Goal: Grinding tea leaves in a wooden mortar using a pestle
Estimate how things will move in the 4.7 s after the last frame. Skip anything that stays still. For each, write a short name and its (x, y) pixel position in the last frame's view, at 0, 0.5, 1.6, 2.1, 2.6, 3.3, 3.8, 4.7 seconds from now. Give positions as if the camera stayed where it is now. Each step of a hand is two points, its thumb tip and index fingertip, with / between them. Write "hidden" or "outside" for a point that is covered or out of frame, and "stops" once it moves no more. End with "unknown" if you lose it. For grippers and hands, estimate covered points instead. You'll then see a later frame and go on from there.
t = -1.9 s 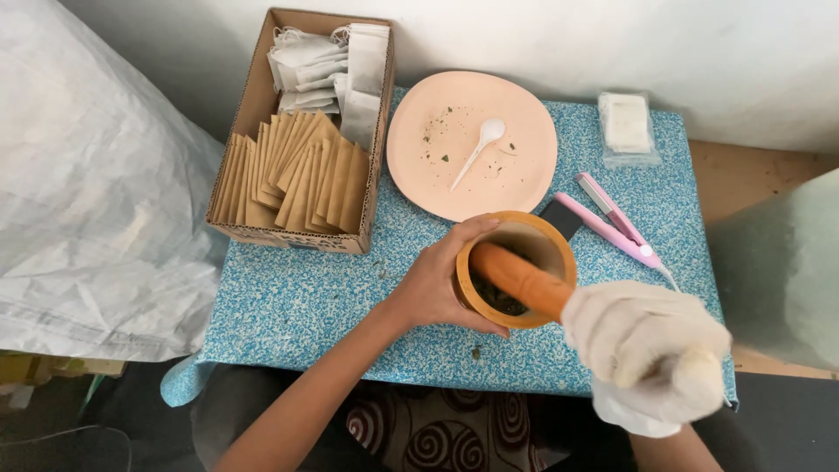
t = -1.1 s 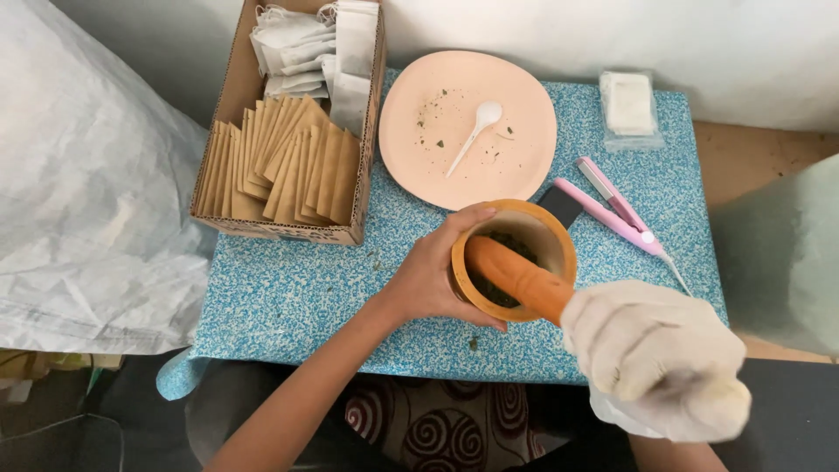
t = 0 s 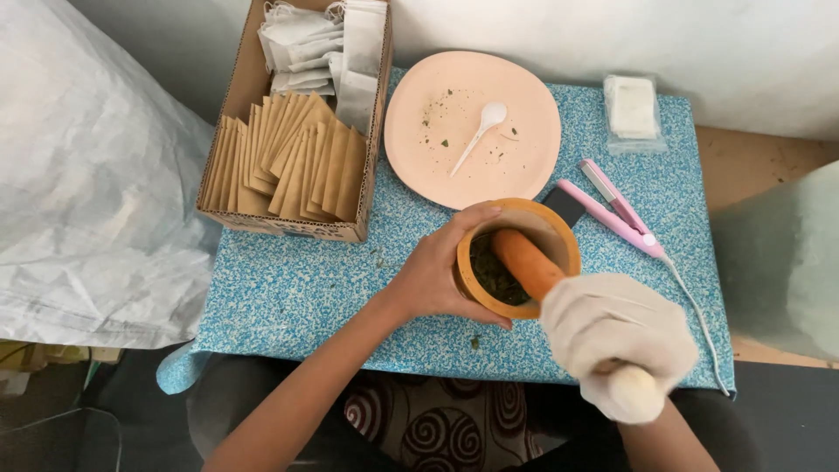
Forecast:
wooden pestle: (540, 275) (553, 279) (538, 277) (561, 237) (566, 232) (574, 248) (568, 276) (553, 277)
right hand: (627, 382)/(576, 372) (671, 431)/(594, 389) (594, 346)/(565, 364) (579, 104)/(586, 199) (627, 98)/(632, 168) (685, 150)/(675, 220) (764, 288)/(669, 332) (626, 343)/(635, 348)

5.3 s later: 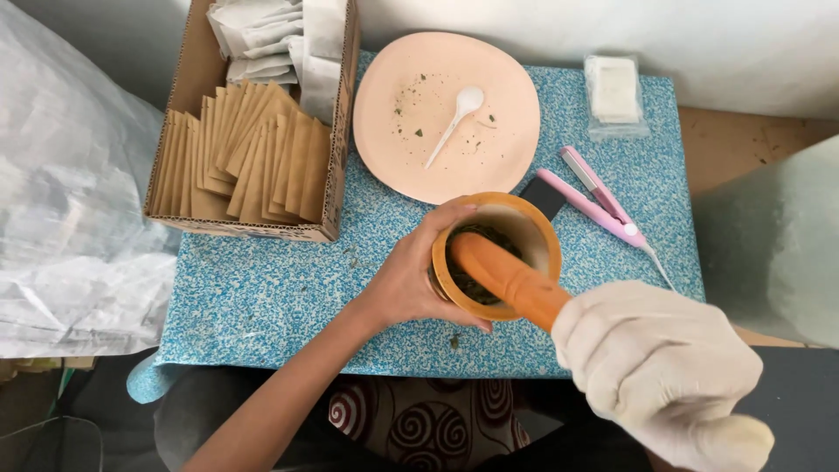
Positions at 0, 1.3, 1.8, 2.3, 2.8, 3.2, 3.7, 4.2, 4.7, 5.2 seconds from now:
wooden pestle: (531, 294) (517, 280) (519, 275) (517, 283) (513, 281) (543, 280) (520, 269) (539, 255) (550, 257) (536, 245)
right hand: (728, 426)/(627, 410) (651, 410)/(570, 385) (658, 389)/(582, 373) (678, 419)/(579, 390) (619, 343)/(598, 360) (727, 306)/(642, 345) (612, 301)/(569, 342) (567, 260)/(592, 235) (636, 214)/(622, 230) (579, 219)/(580, 195)

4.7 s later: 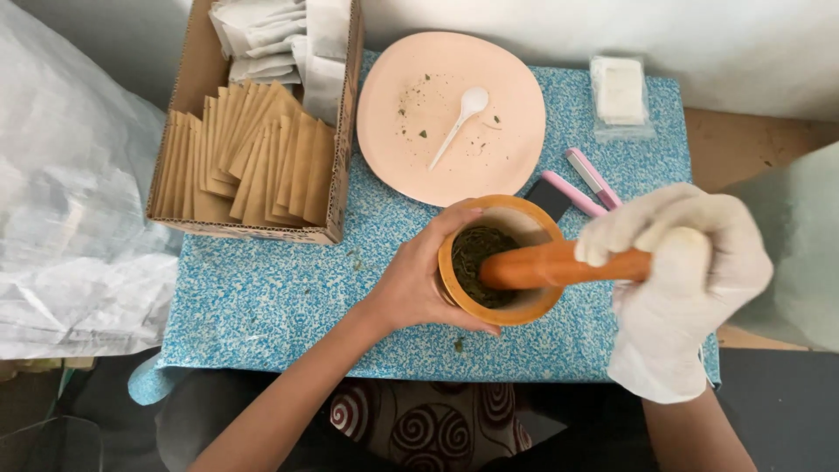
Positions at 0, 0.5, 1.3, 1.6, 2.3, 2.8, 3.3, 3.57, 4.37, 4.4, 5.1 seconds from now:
wooden pestle: (561, 264) (549, 252) (537, 253) (539, 253) (548, 252) (537, 267) (545, 274) (542, 277) (555, 296) (555, 297) (546, 269)
right hand: (651, 222)/(636, 238) (594, 227)/(594, 202) (538, 245)/(580, 185) (541, 242)/(578, 182) (556, 247)/(616, 205) (535, 280)/(592, 246) (528, 291)/(574, 280) (517, 301)/(554, 283) (538, 304)/(599, 317) (536, 299)/(590, 298) (553, 278)/(603, 242)

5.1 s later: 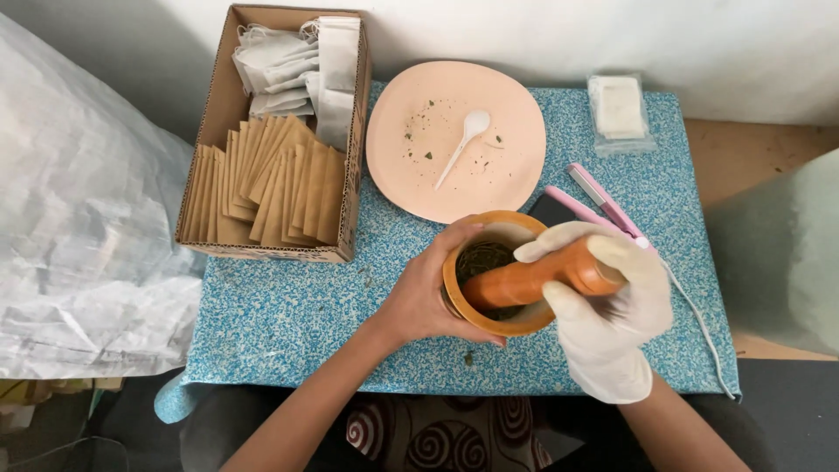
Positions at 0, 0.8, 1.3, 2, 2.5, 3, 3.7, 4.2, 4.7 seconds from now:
wooden pestle: (540, 278) (522, 277) (534, 279) (536, 272) (548, 261) (559, 270) (542, 265) (554, 278) (547, 272)
right hand: (548, 286)/(591, 250) (520, 294)/(561, 259) (529, 308)/(528, 257) (525, 293)/(527, 251) (531, 278)/(539, 243) (530, 278)/(545, 249) (537, 263)/(543, 227) (542, 301)/(552, 258) (533, 298)/(548, 249)

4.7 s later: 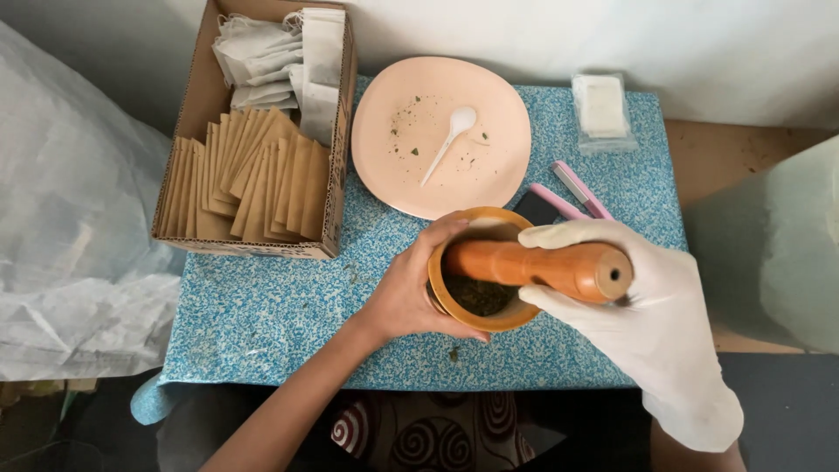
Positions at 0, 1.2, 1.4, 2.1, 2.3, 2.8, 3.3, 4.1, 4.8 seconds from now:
wooden pestle: (535, 266) (522, 278) (521, 284) (529, 289) (519, 276) (527, 270) (533, 268) (547, 280) (558, 275)
right hand: (520, 293)/(535, 244) (502, 312)/(518, 261) (500, 323)/(513, 270) (505, 326)/(520, 273) (499, 312)/(512, 263) (510, 306)/(525, 255) (516, 300)/(535, 249) (520, 306)/(541, 264) (536, 279)/(569, 243)

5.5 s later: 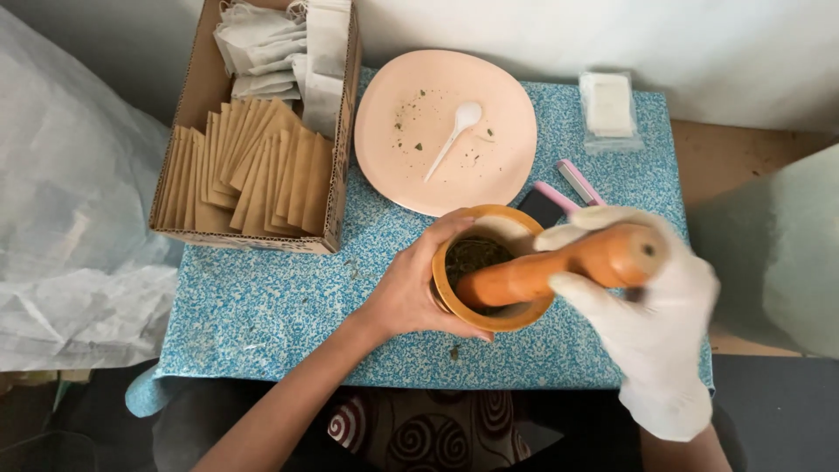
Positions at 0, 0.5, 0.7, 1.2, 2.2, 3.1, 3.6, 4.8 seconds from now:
wooden pestle: (556, 270) (552, 256) (540, 248) (546, 251) (533, 261) (528, 284) (539, 290) (539, 272)
left hand: (483, 342)/(469, 222) (483, 342)/(470, 220) (485, 342)/(472, 223) (484, 342)/(471, 222) (483, 338)/(460, 205) stops
right hand: (542, 267)/(573, 235) (543, 252)/(567, 226) (534, 244)/(553, 222) (535, 255)/(565, 226) (505, 289)/(526, 242) (488, 313)/(508, 266) (500, 312)/(520, 272) (523, 277)/(543, 241)

